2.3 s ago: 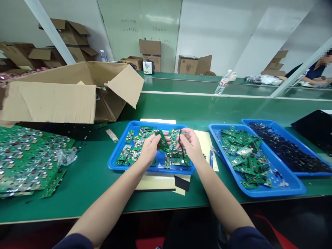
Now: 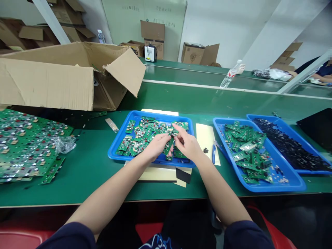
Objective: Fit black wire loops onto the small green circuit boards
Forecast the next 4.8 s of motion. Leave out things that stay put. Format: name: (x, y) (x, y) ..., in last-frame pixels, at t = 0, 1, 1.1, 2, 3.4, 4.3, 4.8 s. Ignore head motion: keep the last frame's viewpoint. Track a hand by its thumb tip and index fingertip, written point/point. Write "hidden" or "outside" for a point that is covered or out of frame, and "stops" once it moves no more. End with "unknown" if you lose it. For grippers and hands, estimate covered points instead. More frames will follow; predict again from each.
small green circuit board: (169, 146) (168, 144) (161, 136) (169, 137) (170, 136) (170, 135) (172, 134)
thin black flexible strip: (174, 143) (175, 136) (182, 135) (176, 135) (186, 150) (185, 150) (181, 144)
left hand: (174, 136)/(172, 144) (174, 134)/(176, 143) (165, 125)/(170, 132) (173, 141)/(179, 131) (169, 141)/(180, 134) (171, 139)/(176, 129) (173, 139)/(177, 131)
right hand: (176, 139)/(171, 125) (184, 131)/(183, 120) (199, 125)/(200, 116) (175, 136)/(177, 139) (179, 137)/(176, 142) (176, 138)/(174, 133) (174, 138)/(175, 136)

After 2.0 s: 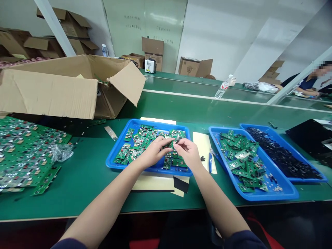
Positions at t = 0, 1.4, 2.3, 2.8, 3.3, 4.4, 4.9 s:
small green circuit board: (168, 146) (169, 144) (169, 143) (171, 143) (169, 149) (169, 153) (156, 122)
thin black flexible strip: (175, 144) (185, 159) (183, 158) (179, 153) (172, 143) (172, 149) (156, 116)
left hand: (171, 149)/(177, 140) (168, 149)/(179, 143) (170, 148)/(174, 138) (171, 148)/(175, 140) (172, 145)/(177, 145) (173, 149)/(176, 148) (157, 132)/(156, 124)
right hand: (174, 145)/(176, 148) (178, 145)/(175, 150) (175, 146)/(173, 142) (173, 146)/(173, 145) (175, 144)/(174, 140) (190, 136)/(191, 128) (197, 131)/(192, 137)

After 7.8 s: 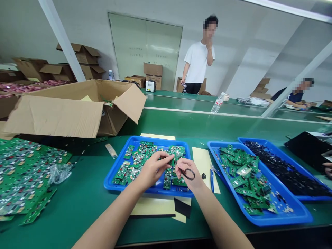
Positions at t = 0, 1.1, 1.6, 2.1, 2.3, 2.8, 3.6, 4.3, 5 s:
small green circuit board: (171, 163) (165, 158) (174, 165) (238, 154) hidden hidden hidden hidden hidden
thin black flexible strip: (188, 174) (179, 156) (182, 145) (243, 146) (240, 154) (171, 144) (174, 149) (172, 154) (171, 161)
left hand: (167, 164)/(176, 156) (167, 159)/(173, 158) (175, 166)/(178, 171) (173, 169)/(174, 162) (172, 175)/(173, 161) (163, 163)/(164, 162) (159, 149)/(161, 150) (173, 168)/(169, 161) (172, 164)/(167, 167)
right hand: (176, 164)/(177, 171) (180, 159)/(176, 159) (176, 162)/(179, 146) (234, 158)/(243, 147) (235, 164)/(243, 154) (174, 161)/(172, 145) (173, 160)/(175, 149) (179, 160)/(174, 155) (173, 164)/(168, 156)

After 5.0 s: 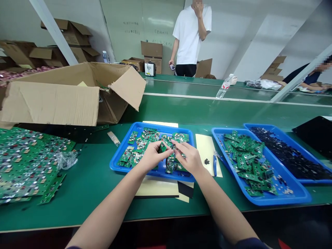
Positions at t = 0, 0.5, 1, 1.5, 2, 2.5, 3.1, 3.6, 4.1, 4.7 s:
thin black flexible strip: (174, 147) (172, 158) (175, 144) (173, 149) (174, 149) (172, 146) (176, 149) (178, 138) (181, 142) (176, 153)
small green circuit board: (167, 145) (167, 147) (168, 151) (170, 159) (171, 159) (170, 154) (173, 158) (168, 147) (169, 146) (172, 150)
left hand: (174, 151)/(169, 154) (177, 151)/(172, 151) (174, 147)/(174, 150) (176, 151)/(176, 159) (174, 151)/(172, 161) (172, 147)/(173, 158) (177, 151)/(174, 166) (174, 150)/(176, 139) (174, 150)/(177, 142) (171, 152)/(178, 145)
right hand: (175, 151)/(170, 142) (176, 148)/(175, 150) (181, 147)/(179, 149) (176, 152)/(174, 154) (175, 151)/(176, 156) (177, 148)/(174, 146) (180, 147)/(176, 148) (182, 148)/(180, 148) (179, 151)/(175, 151) (183, 146)/(177, 155)

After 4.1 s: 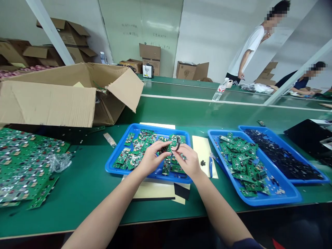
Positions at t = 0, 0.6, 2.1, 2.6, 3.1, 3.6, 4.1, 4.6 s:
thin black flexible strip: (178, 144) (172, 155) (171, 148) (174, 149) (175, 143) (175, 145) (183, 159) (182, 158)
small green circuit board: (166, 148) (169, 151) (169, 158) (171, 157) (171, 149) (168, 147) (169, 151) (169, 153)
left hand: (171, 152)/(173, 144) (167, 154)/(174, 147) (170, 151)/(174, 144) (173, 156)/(174, 156) (170, 154)/(173, 148) (168, 151)/(170, 144) (166, 152)/(173, 147) (169, 156)/(174, 151)
right hand: (175, 153)/(171, 153) (180, 148)/(173, 157) (175, 150)/(175, 153) (179, 149)/(175, 150) (176, 149)/(175, 149) (175, 153)/(172, 150) (173, 152)/(172, 159) (172, 155)/(172, 161)

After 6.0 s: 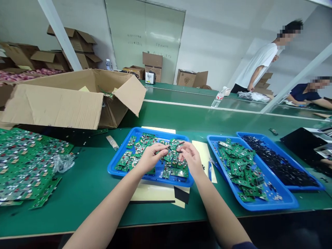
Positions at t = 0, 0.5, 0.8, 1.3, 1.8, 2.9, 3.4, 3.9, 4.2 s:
thin black flexible strip: (181, 143) (191, 135) (236, 144) (202, 131) (179, 142) (179, 146) (172, 160) (170, 160) (167, 155)
small green circuit board: (166, 151) (166, 154) (233, 149) hidden hidden hidden hidden hidden hidden
small green circuit board: hidden hidden hidden (161, 159) (169, 156) (170, 149) (164, 152) (163, 154) (160, 152)
left hand: (168, 151)/(172, 150) (171, 155)/(172, 154) (172, 170)/(165, 164) (160, 164)/(163, 158) (170, 158)/(174, 157) (169, 149)/(170, 146) (171, 151)/(168, 149) (173, 155)/(169, 158) (170, 152)/(166, 155)
right hand: (180, 152)/(179, 147) (189, 148)/(192, 136) (230, 150)/(239, 142) (200, 141)/(206, 133) (175, 151)/(179, 144) (174, 151)/(183, 140) (175, 154)/(170, 153) (175, 155)/(169, 151) (171, 159)/(167, 144)

